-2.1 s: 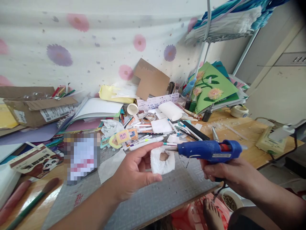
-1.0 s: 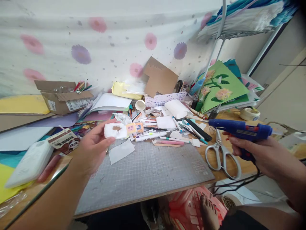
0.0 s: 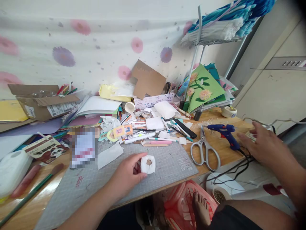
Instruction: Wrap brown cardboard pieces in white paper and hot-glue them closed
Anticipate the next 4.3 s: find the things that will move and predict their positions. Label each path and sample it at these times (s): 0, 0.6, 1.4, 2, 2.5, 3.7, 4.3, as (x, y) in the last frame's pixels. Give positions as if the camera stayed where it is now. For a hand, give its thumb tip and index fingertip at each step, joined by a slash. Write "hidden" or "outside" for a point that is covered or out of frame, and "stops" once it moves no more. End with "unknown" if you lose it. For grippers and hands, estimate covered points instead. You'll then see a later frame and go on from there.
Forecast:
small paper-wrapped cardboard piece: (148, 164) (134, 132) (139, 125) stops
brown cardboard oval: hidden hidden hidden hidden hidden (136, 141) (145, 149)
left hand: (147, 174)/(149, 155) (134, 139)/(133, 125) (140, 125)/(139, 117) (155, 174)/(144, 178) (148, 169)/(145, 179) (155, 176)/(141, 179) (144, 153)/(142, 142)
right hand: (238, 134)/(246, 126) (181, 158)/(178, 160) (182, 147)/(181, 146) (160, 145)/(157, 150) (120, 152)/(122, 154) (139, 145)/(142, 141) (148, 144)/(145, 148)

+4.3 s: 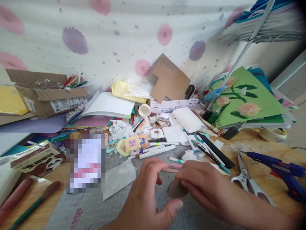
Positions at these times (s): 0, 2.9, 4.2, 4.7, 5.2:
yellow and orange paper house: (132, 144) (132, 144) (125, 152) (158, 116) (161, 124)
right hand: (182, 181)/(175, 185) (160, 139)/(149, 128) (129, 158)/(122, 142) (152, 111)/(153, 111) (155, 119)/(154, 120)

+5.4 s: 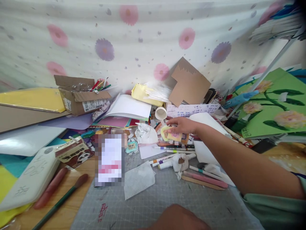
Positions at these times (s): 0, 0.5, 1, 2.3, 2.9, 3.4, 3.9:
brown cardboard oval: hidden hidden (206, 225) hidden hidden (196, 205) hidden
white paper wrapping square: hidden hidden hidden (198, 120) (201, 134) (217, 198) (216, 205)
spare white paper square: hidden hidden hidden hidden (208, 118) (245, 197) outside
left hand: outside outside (202, 226)/(209, 221) unknown
right hand: (168, 127)/(166, 124) (200, 158)/(198, 160) outside (191, 127)/(189, 123) (206, 124)/(203, 126) (234, 195)/(232, 191) outside/(242, 229)

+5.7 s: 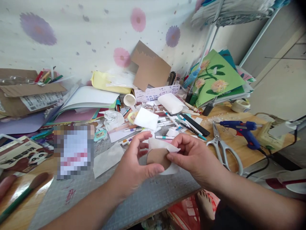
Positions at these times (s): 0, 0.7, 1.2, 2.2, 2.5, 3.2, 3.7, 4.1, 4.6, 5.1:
blue hot glue gun: (242, 128) (242, 128) (242, 128) (242, 126) (259, 119) (204, 162) (203, 163) (207, 162) (212, 162) (215, 165)
white paper wrapping square: (161, 155) (159, 156) (159, 153) (161, 158) (160, 161) (159, 166) (159, 166) (160, 165) (157, 162) (155, 157)
left hand: (163, 164)/(154, 136) (158, 153)/(158, 146) (158, 153)/(160, 147) (159, 151)/(161, 145) (158, 156)/(160, 156) (158, 160)/(157, 164) (157, 162)/(155, 169) (157, 162)/(153, 170) (155, 156)/(158, 160) (154, 151)/(156, 153)
right hand: (166, 159)/(175, 151) (165, 157)/(168, 148) (165, 152)/(170, 148) (246, 138)/(251, 136) (245, 133)/(246, 132) (191, 169)/(199, 175) (191, 171)/(197, 176) (195, 171)/(200, 174) (199, 169)/(204, 173) (201, 172)/(206, 177)

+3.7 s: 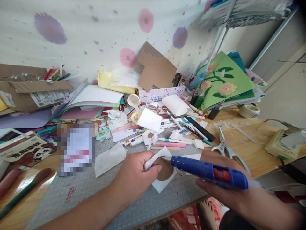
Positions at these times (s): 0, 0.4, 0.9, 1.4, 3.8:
blue hot glue gun: (212, 172) (215, 171) (222, 171) (225, 175) (251, 134)
brown cardboard oval: (163, 169) (163, 168) (161, 164) (159, 159) (148, 178)
white paper wrapping square: (162, 170) (162, 169) (160, 166) (158, 161) (148, 178)
left hand: (160, 166)/(158, 173) (159, 166)/(155, 174) (159, 159)/(161, 163) (157, 154)/(160, 157) (149, 173)/(151, 172)
right hand: (197, 178)/(203, 185) (201, 178)/(206, 183) (205, 177)/(210, 181) (208, 180)/(213, 186) unknown

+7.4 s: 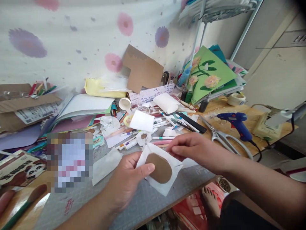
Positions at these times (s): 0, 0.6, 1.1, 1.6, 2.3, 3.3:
brown cardboard oval: (159, 168) (159, 172) (160, 175) (155, 166) (156, 169) (152, 157)
white paper wrapping square: (160, 169) (160, 175) (160, 178) (156, 169) (156, 171) (152, 160)
left hand: (156, 164)/(160, 158) (156, 167)/(156, 170) (156, 170)/(152, 174) (153, 160)/(157, 156) (154, 163)/(156, 163) (148, 152)/(150, 144)
right hand: (171, 149)/(169, 155) (161, 163)/(165, 166) (159, 166)/(165, 170) (182, 130)/(185, 137) (161, 158)/(161, 153) (229, 124)/(236, 134)

